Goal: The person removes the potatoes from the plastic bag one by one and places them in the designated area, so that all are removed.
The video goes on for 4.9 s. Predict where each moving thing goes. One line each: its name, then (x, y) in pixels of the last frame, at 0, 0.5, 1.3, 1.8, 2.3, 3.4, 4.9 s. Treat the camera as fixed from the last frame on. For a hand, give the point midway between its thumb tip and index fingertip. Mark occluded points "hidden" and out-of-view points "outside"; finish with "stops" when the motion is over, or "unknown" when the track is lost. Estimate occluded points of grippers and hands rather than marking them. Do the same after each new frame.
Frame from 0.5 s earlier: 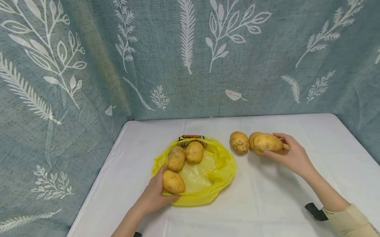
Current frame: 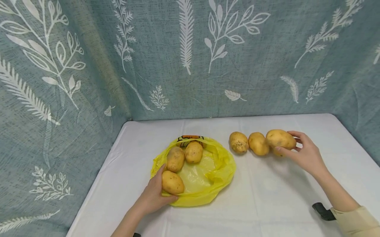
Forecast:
long yellow potato: (281, 140) (292, 137) (305, 137) (304, 141) (302, 142) stops
right hand: (273, 139) (284, 137) (298, 138) (295, 142) (293, 142) (295, 138) (234, 135)

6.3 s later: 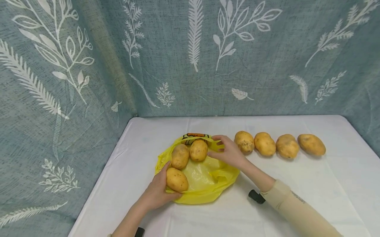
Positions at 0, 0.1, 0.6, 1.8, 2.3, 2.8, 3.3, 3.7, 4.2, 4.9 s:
oval yellow potato: (198, 151) (198, 151) (199, 151) (199, 149) (203, 148) (212, 148) (229, 150) (239, 152) (249, 156) (251, 166)
right hand: (202, 144) (201, 145) (195, 148) (191, 147) (195, 146) (204, 146) (220, 149) (230, 150) (240, 155) (242, 164)

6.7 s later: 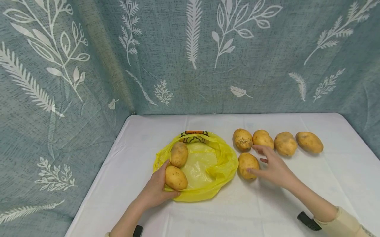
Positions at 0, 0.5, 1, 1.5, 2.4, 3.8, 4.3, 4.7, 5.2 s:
brownish potato: (179, 154) (179, 154) (179, 154) (179, 154) (179, 154) (179, 153) (186, 153) (193, 153) (200, 155)
right hand: (240, 157) (232, 152) (216, 148) (203, 147) (184, 150) (171, 151) (178, 151) (185, 152) (192, 153)

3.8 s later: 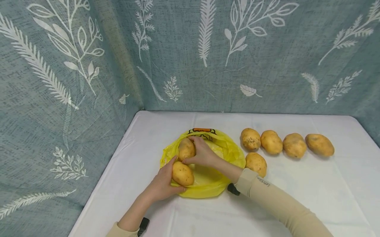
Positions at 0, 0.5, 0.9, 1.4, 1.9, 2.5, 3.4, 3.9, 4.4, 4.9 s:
brownish potato: (186, 150) (193, 150) (200, 151) (208, 153) (219, 154) (235, 154) (258, 155) (271, 157) (280, 161) (279, 165)
right hand: (179, 148) (185, 148) (192, 149) (200, 151) (210, 152) (226, 152) (249, 155) (262, 155) (269, 158) (268, 163)

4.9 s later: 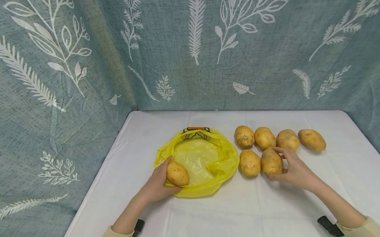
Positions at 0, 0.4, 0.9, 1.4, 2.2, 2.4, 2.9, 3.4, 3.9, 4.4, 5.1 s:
right hand: (261, 161) (261, 161) (261, 159) (259, 155) (242, 150) (236, 149) (219, 148) (200, 151) (186, 156) (178, 163) (171, 169)

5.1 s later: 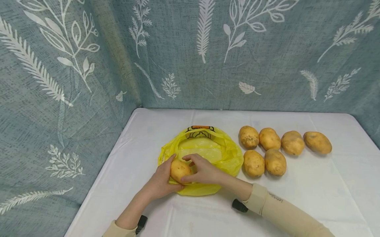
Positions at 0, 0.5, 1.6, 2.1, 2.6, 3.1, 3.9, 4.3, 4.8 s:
smooth golden potato: (181, 171) (182, 171) (194, 164) (207, 158) (221, 156) (234, 153) (259, 151) (271, 151) (286, 151)
right hand: (175, 167) (174, 169) (187, 162) (201, 157) (214, 154) (227, 152) (253, 149) (264, 149) (279, 149)

